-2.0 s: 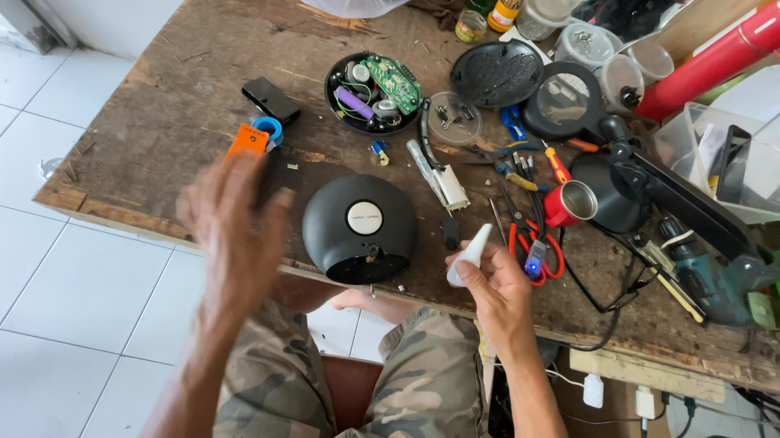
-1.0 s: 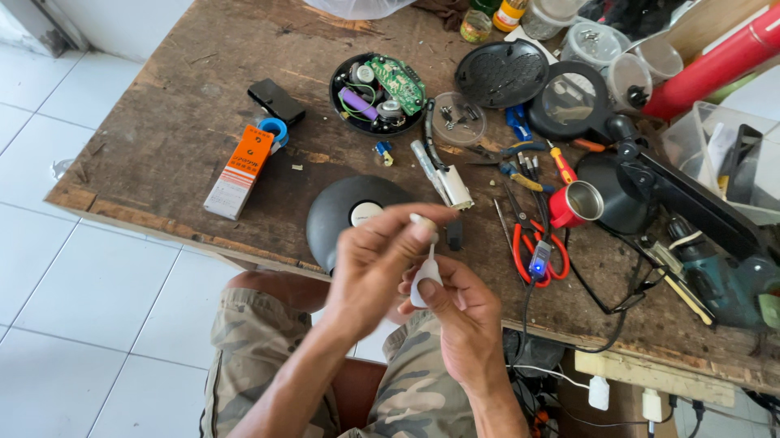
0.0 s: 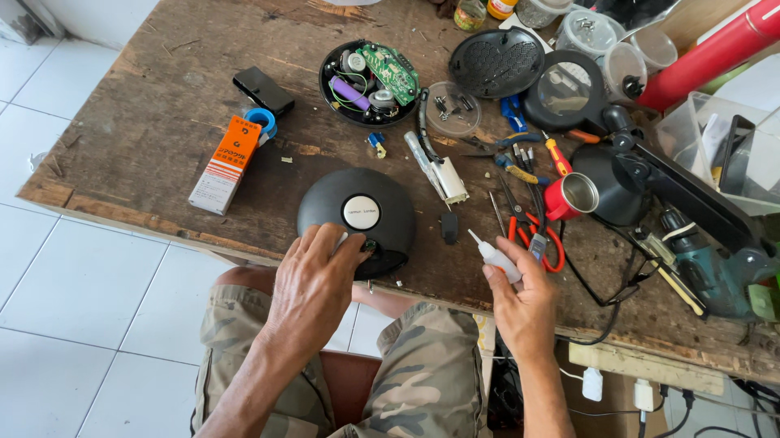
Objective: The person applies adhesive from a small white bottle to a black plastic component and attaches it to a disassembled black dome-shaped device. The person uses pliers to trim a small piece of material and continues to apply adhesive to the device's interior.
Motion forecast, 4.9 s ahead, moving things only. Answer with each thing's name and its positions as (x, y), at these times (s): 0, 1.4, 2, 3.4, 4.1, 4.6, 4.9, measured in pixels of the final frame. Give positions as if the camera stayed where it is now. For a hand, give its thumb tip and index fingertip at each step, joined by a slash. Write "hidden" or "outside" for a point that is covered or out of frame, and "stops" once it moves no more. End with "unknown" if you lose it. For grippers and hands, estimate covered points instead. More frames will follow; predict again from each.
small white glue bottle: (497, 259) (502, 275) (482, 269) (486, 258) (486, 259) (468, 257) (460, 260)
white conical bottle cap: hidden (386, 310) (392, 303) (400, 303) hidden hidden hidden
black dome-shaped speaker housing: (357, 221) (324, 189) stops
left hand: (367, 254)/(359, 246) (413, 299)/(416, 301) (415, 291)/(417, 297) (421, 290)/(424, 290) (417, 246)/(411, 253) (421, 249)/(422, 238) (435, 244)/(437, 231)
right hand: (489, 267)/(498, 241) (498, 282)/(498, 261) (493, 277)/(481, 262) (489, 266)/(487, 248) (481, 274)/(493, 243) (463, 268)/(474, 241) (453, 267)/(465, 244)

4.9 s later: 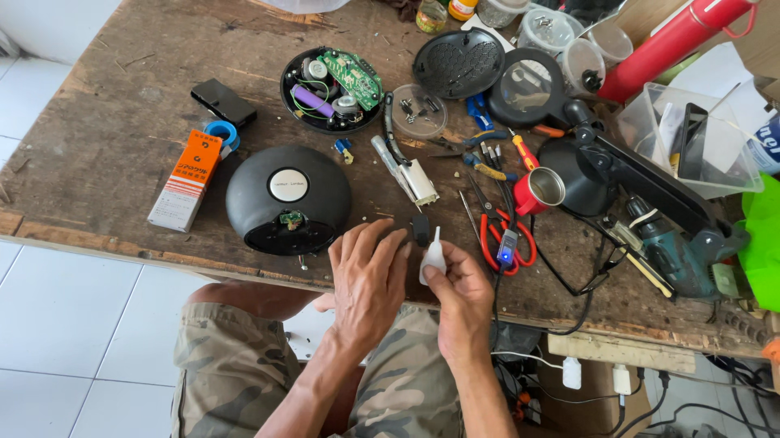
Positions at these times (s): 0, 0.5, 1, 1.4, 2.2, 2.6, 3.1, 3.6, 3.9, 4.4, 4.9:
small white glue bottle: (433, 260) (418, 273) (399, 308) (313, 302) (167, 226) (186, 254) (181, 226) (176, 199) (141, 209) (112, 219) (299, 292)
white conical bottle cap: hidden hidden (356, 254) (348, 260) (408, 234) (406, 251) stops
orange and white glue box: (185, 180) (185, 180) (185, 180) (185, 180) (210, 175) (262, 201) (368, 196) (253, 158) (196, 163) (191, 169) (191, 169)
left hand: (404, 246)/(405, 234) (412, 256)/(416, 257) (388, 295)/(389, 276) (321, 286)/(341, 278) (210, 221)/(176, 205) (239, 238)/(227, 203) (364, 203)/(345, 190) (215, 177)/(221, 172) (168, 187)/(165, 183) (120, 209)/(105, 217) (325, 285)/(334, 273)
right hand: (427, 268)/(437, 245) (407, 279)/(414, 254) (381, 308)/(383, 287) (365, 258)/(349, 240) (423, 238)/(420, 221) (427, 241)/(443, 209) (399, 251)/(412, 219) (414, 214)/(409, 199) (402, 208)/(401, 204) (443, 206)/(436, 200) (412, 271)/(405, 264)

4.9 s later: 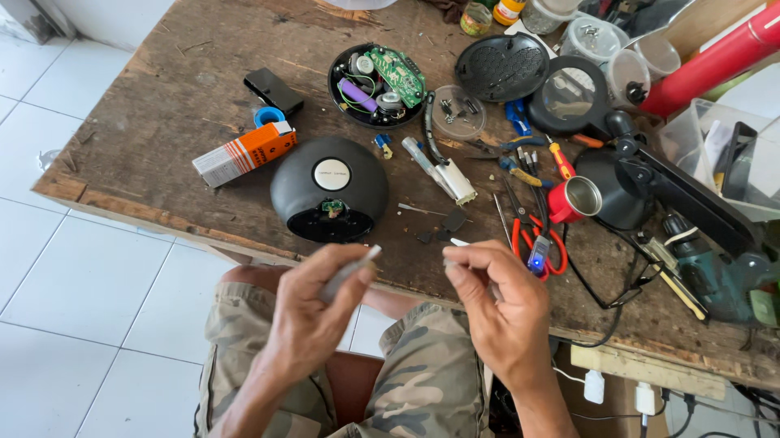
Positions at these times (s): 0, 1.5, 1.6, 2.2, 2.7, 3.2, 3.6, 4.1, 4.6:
small white glue bottle: (342, 279) (385, 318) (384, 316) (361, 296) (372, 284) (382, 310) (390, 308) (385, 316) (393, 316)
blue and yellow handled pliers: (503, 156) (503, 156) (503, 156) (512, 152) (535, 150) (531, 251) (484, 333) (466, 331) (466, 331)
small translucent grey tip: (448, 262) (429, 300) (430, 299) (481, 218) (515, 165) stops
left hand: (368, 273)/(376, 263) (418, 310)/(423, 308) (417, 309)/(423, 309) (389, 286)/(393, 292) (379, 277)/(401, 283) (398, 289)/(413, 287) (405, 299)/(422, 297) (412, 306)/(421, 321) (422, 319)/(418, 334)
right hand: (455, 267)/(447, 260) (434, 298)/(427, 301) (436, 298)/(426, 299) (505, 173)/(510, 162) (542, 152)/(544, 145) (542, 274)/(521, 272) (459, 338)/(476, 332) (443, 339)/(475, 351) (444, 340)/(468, 351)

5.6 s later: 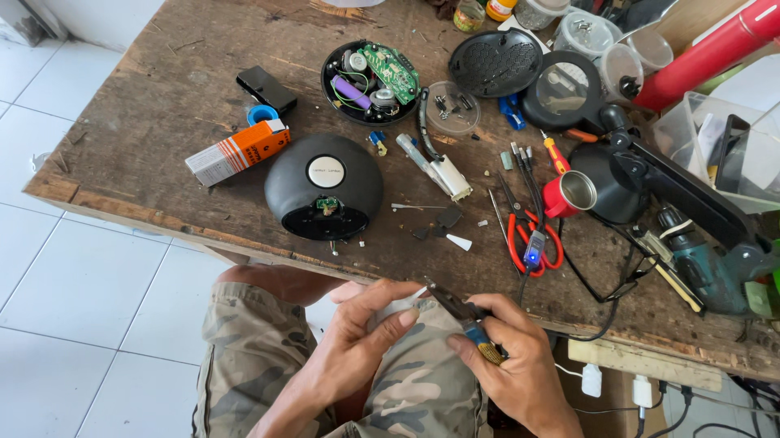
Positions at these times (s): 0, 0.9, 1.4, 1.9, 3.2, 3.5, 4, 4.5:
small white glue bottle: (392, 310) (395, 310) (388, 301) (393, 316) (395, 313) (402, 310) (370, 299) (365, 314)
blue and yellow handled pliers: (473, 328) (469, 332) (464, 333) (462, 325) (474, 330) (473, 330) (500, 305) (500, 173)
left hand: (412, 316)/(425, 291) (420, 315)/(424, 298) (413, 302)/(411, 293) (416, 322)/(422, 307) (414, 319)/(420, 302) (406, 310)/(422, 294) (390, 296)/(406, 269) (392, 296)/(399, 312)
right hand: (453, 337)/(465, 337) (453, 339)/(476, 352) (449, 342)/(476, 357) (441, 335)/(461, 337) (451, 338)/(481, 348) (453, 339)/(484, 350) (477, 314)/(474, 322) (481, 187)/(509, 191)

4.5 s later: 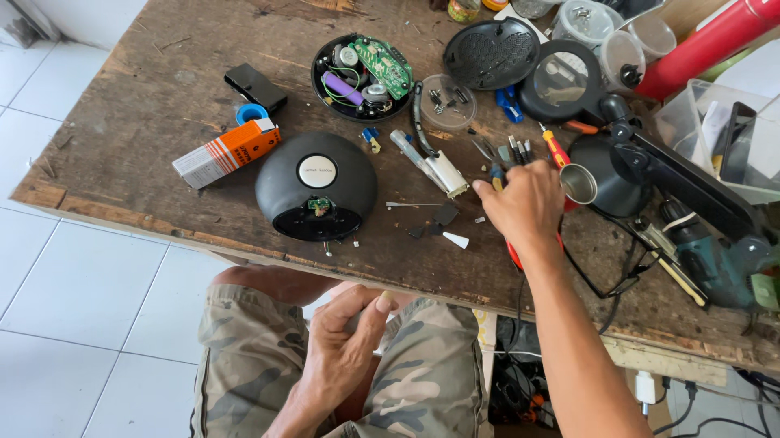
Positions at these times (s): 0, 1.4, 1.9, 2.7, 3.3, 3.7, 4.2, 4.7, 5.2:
small white glue bottle: (357, 319) (379, 306) (378, 320) (380, 325) (379, 329) (382, 322) (381, 327) stops
blue and yellow handled pliers: (497, 169) (484, 161) stops
small translucent grey tip: (503, 153) (428, 275) (414, 300) (423, 306) (418, 309) (423, 303) (433, 305) (430, 312) (428, 313)
left hand: (385, 300)/(393, 316) (397, 298)/(415, 296) (407, 311)/(419, 314) (413, 315)/(427, 320) (414, 317)/(422, 332) (417, 310)/(427, 322) (415, 316)/(431, 317) (419, 317)/(426, 335) (421, 319)/(422, 331)
right hand: (478, 184)/(507, 187) (432, 281)/(424, 268) (423, 300)/(414, 295) (437, 299)/(425, 296) (428, 304)/(423, 311) (439, 302)/(425, 296) (442, 309)/(433, 297) (442, 310)/(433, 307) (437, 312)/(432, 310)

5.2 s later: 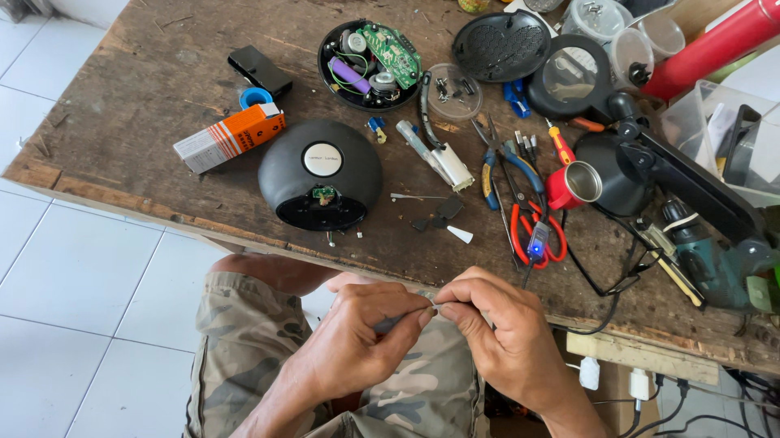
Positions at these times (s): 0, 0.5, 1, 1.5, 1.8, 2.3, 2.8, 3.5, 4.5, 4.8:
small white glue bottle: (389, 324) (386, 318) (391, 316) (393, 310) (382, 308) (388, 285) (440, 302) (467, 256) (487, 240) (492, 242)
small translucent grey tip: (438, 305) (436, 304) (438, 297) (440, 291) (450, 266) (462, 235) (472, 211) stops
left hand: (428, 312)/(428, 324) (423, 309)/(423, 324) (424, 307)/(436, 309) (424, 302)/(435, 301) (416, 296)/(421, 297) (414, 275)/(420, 272) (431, 279)/(434, 279) (392, 313)/(397, 307) (423, 233)/(420, 221) (421, 246)/(419, 231)
right hand: (444, 305)/(439, 303) (444, 305)/(439, 302) (436, 285)/(457, 313) (438, 294)/(439, 296) (496, 246)/(489, 237) (466, 215)/(475, 222) (425, 305)/(431, 282) (485, 261)/(469, 252) (479, 247)/(492, 229) (482, 246)/(497, 230)

